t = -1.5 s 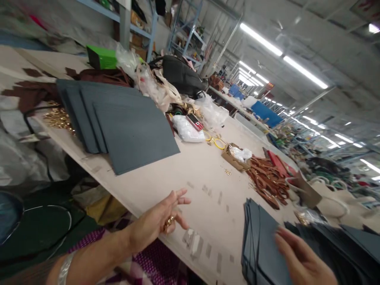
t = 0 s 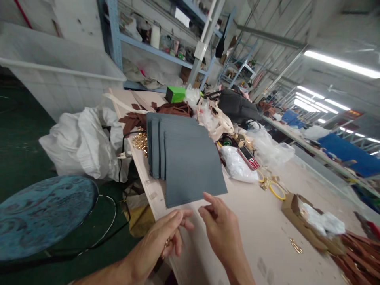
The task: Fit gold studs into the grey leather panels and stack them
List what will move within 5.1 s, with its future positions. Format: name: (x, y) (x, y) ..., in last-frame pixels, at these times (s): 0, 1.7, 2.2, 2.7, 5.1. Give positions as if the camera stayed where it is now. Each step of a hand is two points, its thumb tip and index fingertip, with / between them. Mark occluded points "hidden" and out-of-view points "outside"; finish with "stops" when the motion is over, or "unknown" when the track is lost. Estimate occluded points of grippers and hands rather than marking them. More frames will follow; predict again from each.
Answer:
grey leather panel: (193, 166) hidden hidden (245, 270) hidden
handful of gold studs: (168, 242) hidden hidden hidden outside

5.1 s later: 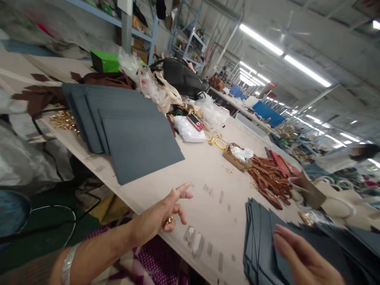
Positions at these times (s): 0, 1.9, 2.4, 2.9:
grey leather panel: (294, 252) (225, 195) stops
grey leather panel: (144, 145) (143, 202) (143, 203) hidden
left hand: (174, 188)/(191, 186) (131, 205)/(135, 219) (131, 204)/(123, 227) unknown
right hand: (280, 244)/(277, 233) (149, 196)/(154, 200) (150, 196)/(154, 201) (145, 201)/(148, 204)

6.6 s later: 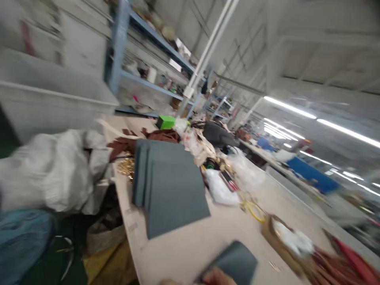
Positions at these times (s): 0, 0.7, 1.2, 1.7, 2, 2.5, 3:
grey leather panel: (232, 265) outside outside outside hidden hidden hidden
grey leather panel: (177, 195) (177, 195) (177, 195) (177, 195) (177, 195) (177, 195) (167, 263)
handful of gold studs: hidden outside outside outside (161, 265) (135, 231) hidden
left hand: outside outside (199, 259)/(221, 273) (182, 260)/(201, 250) (177, 259)/(193, 239) (139, 201)/(151, 200) (129, 261)/(128, 266)

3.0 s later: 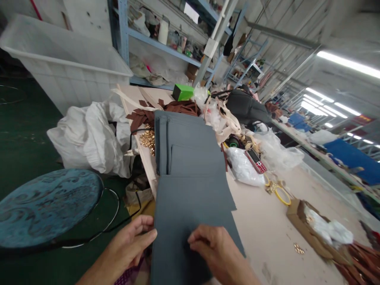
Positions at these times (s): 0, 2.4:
grey leather panel: (193, 230) (249, 276)
left hand: (160, 225)/(159, 227) (192, 276)/(227, 263)
right hand: (195, 237)/(189, 242) (307, 254)/(300, 252)

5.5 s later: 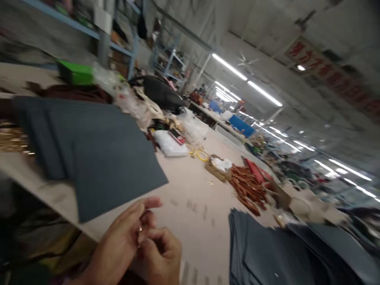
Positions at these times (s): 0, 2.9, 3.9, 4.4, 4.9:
grey leather panel: (116, 170) (179, 215) (173, 213) (168, 212) (165, 212)
right hand: (137, 237)/(134, 244) (196, 193)/(193, 191) (209, 186)/(207, 187) (178, 198)/(178, 199) (161, 210)/(158, 213)

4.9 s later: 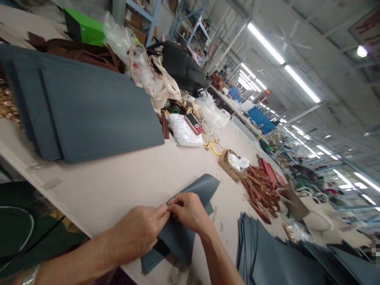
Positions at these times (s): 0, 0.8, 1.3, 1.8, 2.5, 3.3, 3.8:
grey leather panel: (181, 226) (193, 237) (260, 259) outside outside hidden hidden
grey leather panel: (104, 115) (104, 115) (104, 115) (104, 115) (104, 115) (104, 115) (113, 125)
handful of gold studs: hidden hidden (153, 249) (155, 246) (137, 231) (67, 186) hidden
gold stud: (169, 206) (178, 214) (259, 260) outside hidden hidden hidden
left hand: (151, 231)/(170, 220) (150, 228)/(172, 221) (163, 213)/(177, 212) (152, 202)/(174, 203) (135, 210)/(157, 201) (65, 163)/(75, 152) (15, 178)/(42, 176)
right hand: (172, 208)/(168, 211) (192, 210)/(198, 199) (290, 261)/(292, 245) (186, 263)/(184, 252) (139, 237)/(136, 222) (71, 194)/(58, 181) (108, 146)/(104, 151)

